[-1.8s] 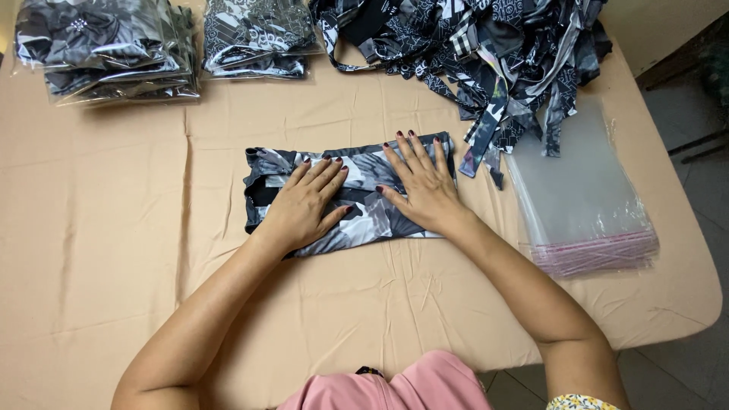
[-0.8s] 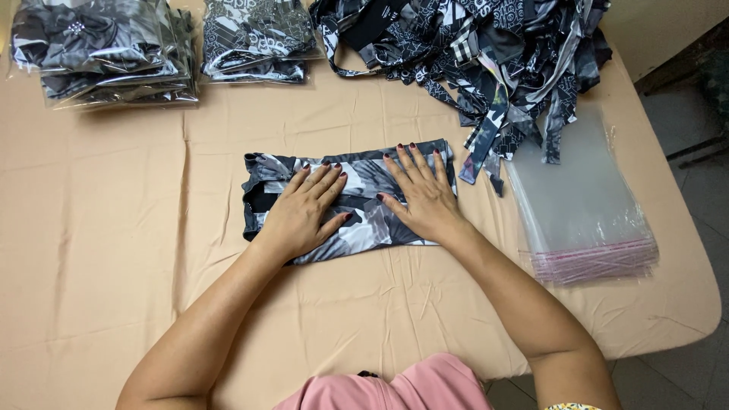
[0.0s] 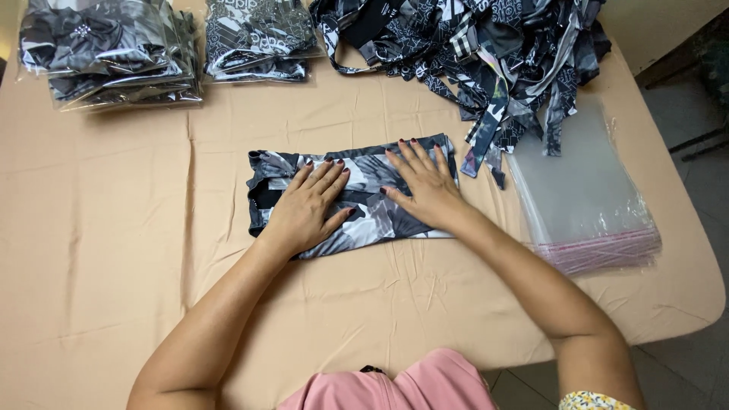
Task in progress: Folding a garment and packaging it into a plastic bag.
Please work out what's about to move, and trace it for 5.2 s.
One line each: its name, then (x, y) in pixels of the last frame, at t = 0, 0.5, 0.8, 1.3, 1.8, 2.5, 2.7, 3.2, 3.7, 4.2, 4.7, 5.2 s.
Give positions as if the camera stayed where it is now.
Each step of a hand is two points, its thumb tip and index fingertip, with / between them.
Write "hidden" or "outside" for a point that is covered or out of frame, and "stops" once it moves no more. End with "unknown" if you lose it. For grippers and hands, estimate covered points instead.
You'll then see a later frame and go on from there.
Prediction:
grey and black floral garment: (353, 197) (353, 197) (358, 201) (356, 200) (358, 198) (358, 199) (360, 196) (358, 197) (319, 205) (306, 204) (309, 201) (312, 203)
right hand: (388, 191)/(389, 153) (409, 174)/(420, 136) (424, 174)/(442, 154) (438, 181)/(448, 173) (440, 182)/(444, 171) (432, 182)/(438, 161) (432, 175)/(440, 154) (421, 166)/(425, 139) (325, 175)/(333, 130) (284, 204)/(286, 163) (346, 183)/(327, 154) (330, 200)/(334, 160)

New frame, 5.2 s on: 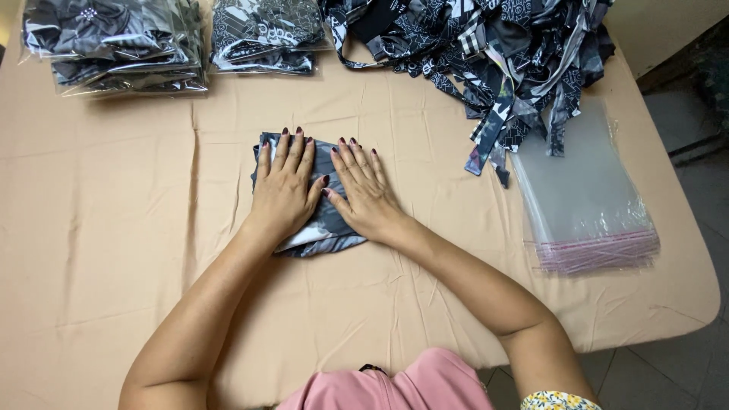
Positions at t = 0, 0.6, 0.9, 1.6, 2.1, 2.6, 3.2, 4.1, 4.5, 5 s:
clear plastic bag: hidden hidden hidden hidden (577, 184) (579, 184) (572, 184) (555, 190) (549, 192) (550, 173)
right hand: (330, 191)/(334, 151) (327, 192)/(330, 151) (326, 190)/(329, 150) (355, 170)/(354, 133) (512, 182)/(529, 172) (530, 178)/(529, 171) (532, 176)/(530, 169) (540, 186)/(540, 181) (547, 172)/(551, 171) (529, 141)/(536, 136)

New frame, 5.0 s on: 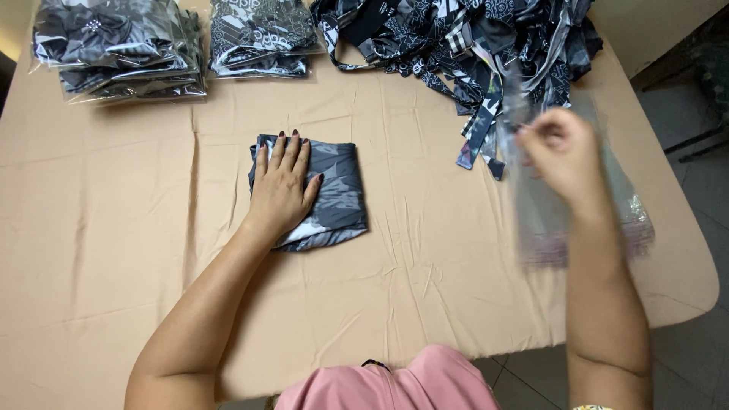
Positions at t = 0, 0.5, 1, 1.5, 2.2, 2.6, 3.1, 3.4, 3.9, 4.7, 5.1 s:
grey and black floral garment: (309, 191) (309, 191) (309, 191) (306, 185) (305, 179) (293, 174) (260, 147) (293, 154) (359, 173) (392, 161) (425, 157)
clear plastic bag: (544, 165) (379, 165) (402, 162) (418, 165) (429, 172) (429, 172) (429, 172) (429, 172) (429, 172) (429, 172) (413, 176)
left hand: (320, 175)/(303, 141) (323, 178)/(309, 143) (317, 179)/(325, 158) (324, 239)/(326, 193) (314, 215)/(317, 193) (308, 217)/(307, 181) (238, 144)/(243, 136) (263, 150)/(274, 146) (339, 194)/(330, 182) (392, 160)/(379, 147) (381, 172)/(378, 143)
right hand: (523, 135)/(529, 129) (362, 158)/(369, 159) (374, 168)/(379, 157) (372, 180)/(374, 162) (356, 187)/(344, 171) (332, 173)/(329, 162) (311, 162)/(324, 100) (341, 154)/(327, 133) (380, 172)/(384, 135) (400, 200)/(400, 142) (423, 183)/(435, 138)

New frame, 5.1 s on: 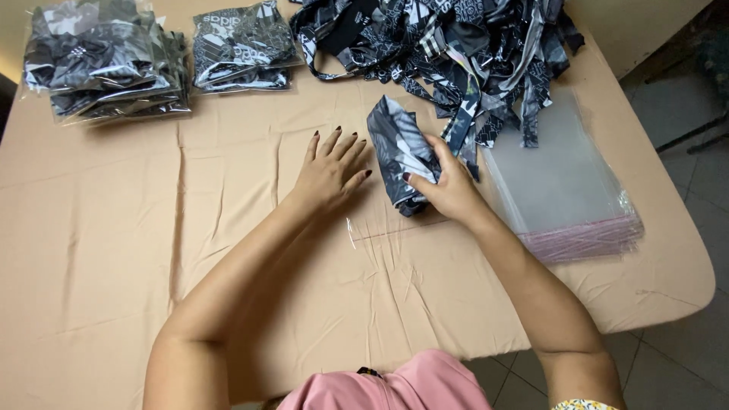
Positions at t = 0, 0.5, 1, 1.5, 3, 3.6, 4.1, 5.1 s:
grey and black floral garment: (403, 155) (398, 162) (398, 162) (397, 160) (361, 189) (361, 201) (364, 204) (348, 182)
clear plastic bag: (385, 171) (318, 169) (308, 158) (307, 155) (299, 131) (288, 127) (286, 140) (312, 143)
left hand: (365, 172)/(362, 145) (309, 184)/(299, 151) (346, 237)/(338, 194) (325, 214)/(328, 209) (315, 174)/(313, 159) (306, 177)/(308, 158) (317, 182)/(331, 167) (359, 211)/(373, 186)
right hand: (404, 180)/(414, 136) (398, 186)/(406, 145) (399, 185)/(405, 146) (399, 184)/(406, 144) (397, 227)/(372, 178) (398, 231)/(368, 192) (392, 231)/(368, 194) (376, 215)/(370, 176)

